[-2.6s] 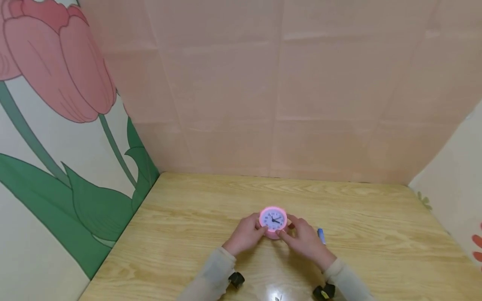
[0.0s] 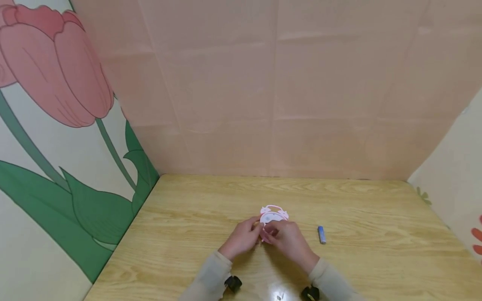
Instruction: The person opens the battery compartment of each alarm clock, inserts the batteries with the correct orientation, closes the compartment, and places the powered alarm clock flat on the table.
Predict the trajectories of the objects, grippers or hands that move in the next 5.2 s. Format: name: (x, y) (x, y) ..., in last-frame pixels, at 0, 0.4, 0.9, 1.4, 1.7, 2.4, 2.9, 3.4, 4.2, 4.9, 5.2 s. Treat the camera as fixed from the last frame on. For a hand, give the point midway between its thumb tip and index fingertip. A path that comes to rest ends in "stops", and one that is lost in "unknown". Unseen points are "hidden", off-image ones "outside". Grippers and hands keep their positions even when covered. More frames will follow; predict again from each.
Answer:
white battery cover: hidden hidden (268, 236) (268, 236) (268, 236) (266, 237) (266, 237) (266, 239) (287, 221) (295, 232) (299, 235)
left hand: (273, 221) (272, 227) (272, 228) (272, 232) (271, 233) (272, 235) (271, 234) (271, 233) (264, 226) (265, 223) (269, 226)
right hand: (272, 234) (270, 236) (278, 233) (282, 239) (281, 239) (281, 241) (282, 240) (281, 238) (302, 226) (310, 236) (318, 229)

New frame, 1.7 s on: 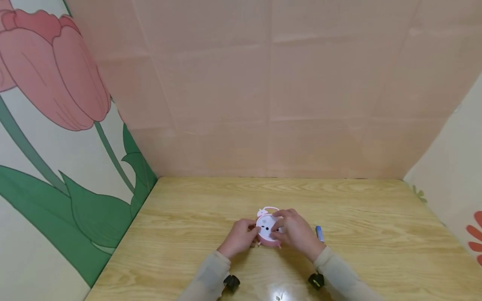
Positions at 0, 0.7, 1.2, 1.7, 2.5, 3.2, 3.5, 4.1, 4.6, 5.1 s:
white battery cover: (268, 235) (266, 234) (266, 234) (267, 236) (287, 218) (296, 228) (301, 230) stops
left hand: (271, 231) (272, 232) (271, 231) (271, 231) (263, 224) (265, 221) (269, 224) stops
right hand: (281, 236) (281, 237) (282, 237) (281, 235) (301, 223) (309, 232) (317, 225) (327, 234) (320, 231) (322, 237)

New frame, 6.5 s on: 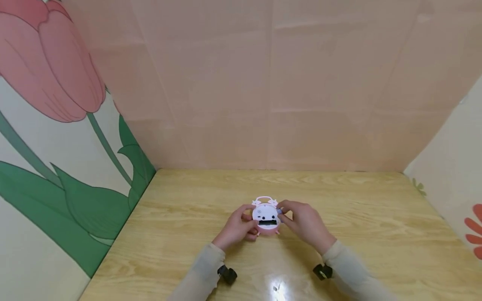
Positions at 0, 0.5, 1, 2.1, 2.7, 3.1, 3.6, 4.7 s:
blue battery: (280, 211) (268, 219) (262, 221) hidden (265, 222) stops
right hand: (287, 214) (274, 220) (271, 225) (273, 228) (281, 227) (287, 226) (304, 222) (303, 226)

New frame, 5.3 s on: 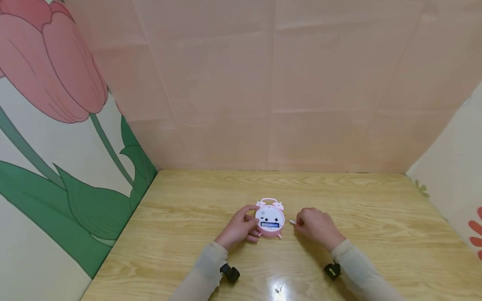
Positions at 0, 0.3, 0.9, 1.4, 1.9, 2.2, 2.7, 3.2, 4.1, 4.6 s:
white battery cover: (294, 222) (294, 223) (285, 221) (269, 223) (264, 223) (264, 224) stops
right hand: (307, 228) (308, 227) (296, 225) (280, 230) (277, 231) (278, 230) (282, 228) (283, 227) (285, 228) (283, 212)

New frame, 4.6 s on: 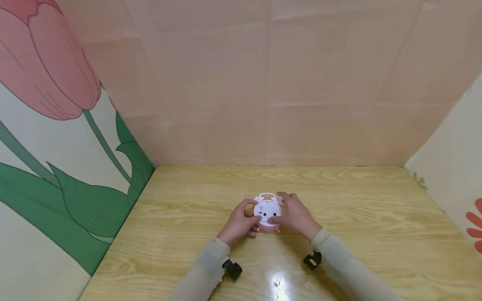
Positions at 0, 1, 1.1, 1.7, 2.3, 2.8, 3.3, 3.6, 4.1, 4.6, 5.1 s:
right hand: (282, 207) (285, 213) (285, 214) (286, 217) (285, 217) (285, 217) (285, 216) (284, 215) (285, 217) (284, 219) (283, 212)

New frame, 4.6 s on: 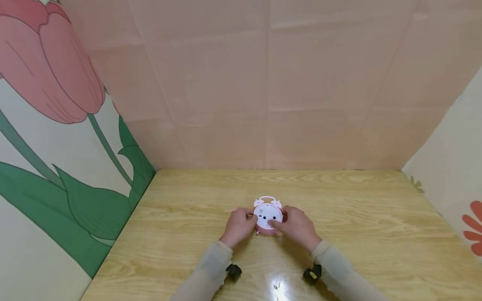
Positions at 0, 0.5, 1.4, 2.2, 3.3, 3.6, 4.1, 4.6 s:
left hand: (266, 217) (263, 218) (263, 220) (272, 208) (270, 204) (269, 203) (263, 203) (268, 208)
right hand: (284, 221) (282, 214) (276, 212) (272, 215) (278, 217) stops

